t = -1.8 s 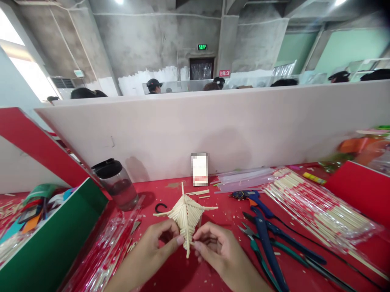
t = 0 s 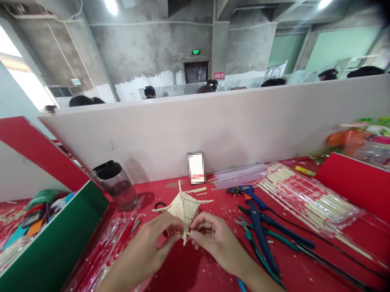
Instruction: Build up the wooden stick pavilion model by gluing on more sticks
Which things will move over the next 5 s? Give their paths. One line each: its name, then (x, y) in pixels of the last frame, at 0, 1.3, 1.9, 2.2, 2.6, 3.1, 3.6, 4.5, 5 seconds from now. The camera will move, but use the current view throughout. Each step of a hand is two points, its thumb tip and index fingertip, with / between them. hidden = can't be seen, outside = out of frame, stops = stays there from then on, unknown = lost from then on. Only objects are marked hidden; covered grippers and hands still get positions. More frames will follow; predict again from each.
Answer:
left hand: (179, 233)/(184, 235) (179, 239)/(192, 235) (177, 239)/(192, 236) (178, 238)/(192, 235) (176, 240)/(187, 233) (175, 239)/(188, 231) (175, 239)/(189, 231) (175, 240)/(190, 236) (175, 240)/(191, 237)

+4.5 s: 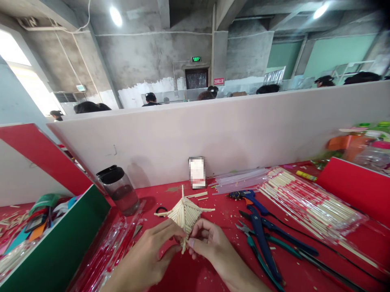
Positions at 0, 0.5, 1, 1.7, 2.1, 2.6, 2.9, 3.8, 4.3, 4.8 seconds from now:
left hand: (177, 246)/(192, 241) (176, 246)/(192, 242) (177, 245)/(192, 245) (176, 244)/(185, 246) (178, 238)/(186, 241) (184, 242)/(190, 246) (177, 237)/(185, 243) (191, 256)/(192, 264) (195, 246)/(194, 254) (189, 247)/(188, 253)

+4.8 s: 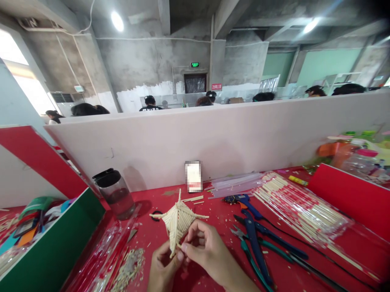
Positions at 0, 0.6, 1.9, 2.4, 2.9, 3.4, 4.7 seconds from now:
left hand: (184, 251)/(183, 257) (182, 250)/(182, 246) (183, 247)/(186, 246) (187, 250)/(188, 249) (185, 247)/(187, 247) (186, 247)/(187, 245) (184, 247)/(184, 241)

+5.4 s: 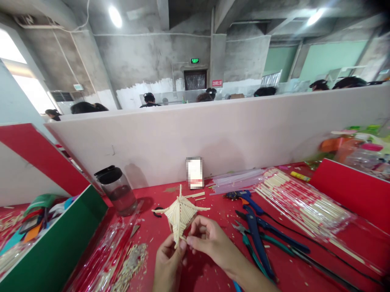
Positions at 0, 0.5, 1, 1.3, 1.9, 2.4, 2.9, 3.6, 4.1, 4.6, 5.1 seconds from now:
blue marker pen: (237, 286) (237, 286) (237, 286) (237, 286) (237, 286) (237, 286) (237, 286) (237, 286) (232, 265) (218, 237) (212, 226)
right hand: (185, 240)/(194, 235) (204, 229)/(209, 225) (233, 242)/(231, 245) (242, 218)/(241, 224) (248, 224)/(248, 207) (254, 227)/(248, 212) (256, 201)/(254, 199) (251, 202)/(252, 203) (230, 254)/(234, 253) (221, 242)/(218, 241) (218, 232)/(209, 228)

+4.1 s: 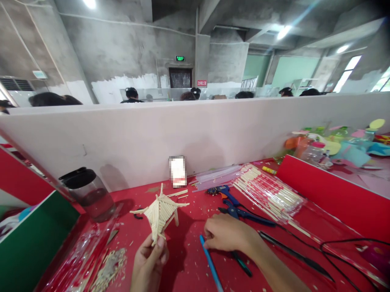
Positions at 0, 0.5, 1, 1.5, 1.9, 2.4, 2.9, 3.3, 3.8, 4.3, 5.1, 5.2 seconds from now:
blue marker pen: (208, 257) (197, 232) (192, 222) (188, 220) (189, 212) (184, 226) (181, 231) stops
translucent blue marker cap: (218, 284) hidden hidden hidden (197, 234) hidden hidden hidden hidden hidden hidden hidden
left hand: (164, 238)/(164, 242) (164, 238)/(164, 243) (165, 239)/(164, 244) (165, 238)/(165, 243) (164, 238)/(165, 242) (164, 238)/(165, 238) (165, 238)/(166, 240) (164, 239)/(166, 236) stops
right hand: (209, 247)/(213, 245) (200, 237)/(198, 237) (199, 228)/(191, 225) (188, 224)/(184, 223) (186, 217)/(191, 221) (181, 229)/(177, 229) (178, 236)/(173, 235) stops

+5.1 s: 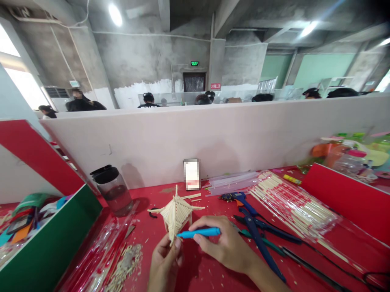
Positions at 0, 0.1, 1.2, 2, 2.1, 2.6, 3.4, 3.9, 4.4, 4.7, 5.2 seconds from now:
short wooden stick: (179, 238) (178, 238) (180, 239) (180, 240) (181, 239) (186, 245) (194, 258) (194, 261) (192, 256) stops
blue marker pen: (200, 233) (200, 233) (202, 240) (205, 241) (206, 241) (209, 235) (211, 237) (211, 237) (225, 224) (217, 225) (211, 228)
translucent blue marker cap: hidden hidden hidden (191, 251) (192, 251) (196, 248) (201, 258) (200, 263) (200, 253) stops
left hand: (181, 239)/(182, 236) (182, 239)/(182, 235) (182, 238)/(182, 245) (181, 240)/(182, 241) (182, 241)/(182, 243) (188, 246)/(187, 251) (196, 258)/(195, 259) (195, 262)/(195, 262) (193, 255)/(192, 255) stops
right hand: (195, 238)/(190, 236) (195, 238)/(189, 237) (205, 248)/(199, 240) (195, 253)/(194, 250) (195, 253)/(194, 250) (202, 250)/(201, 248) (206, 258)/(208, 251) (205, 259)/(207, 253) (216, 202)/(210, 223) (212, 204)/(210, 224) (205, 214)/(208, 230)

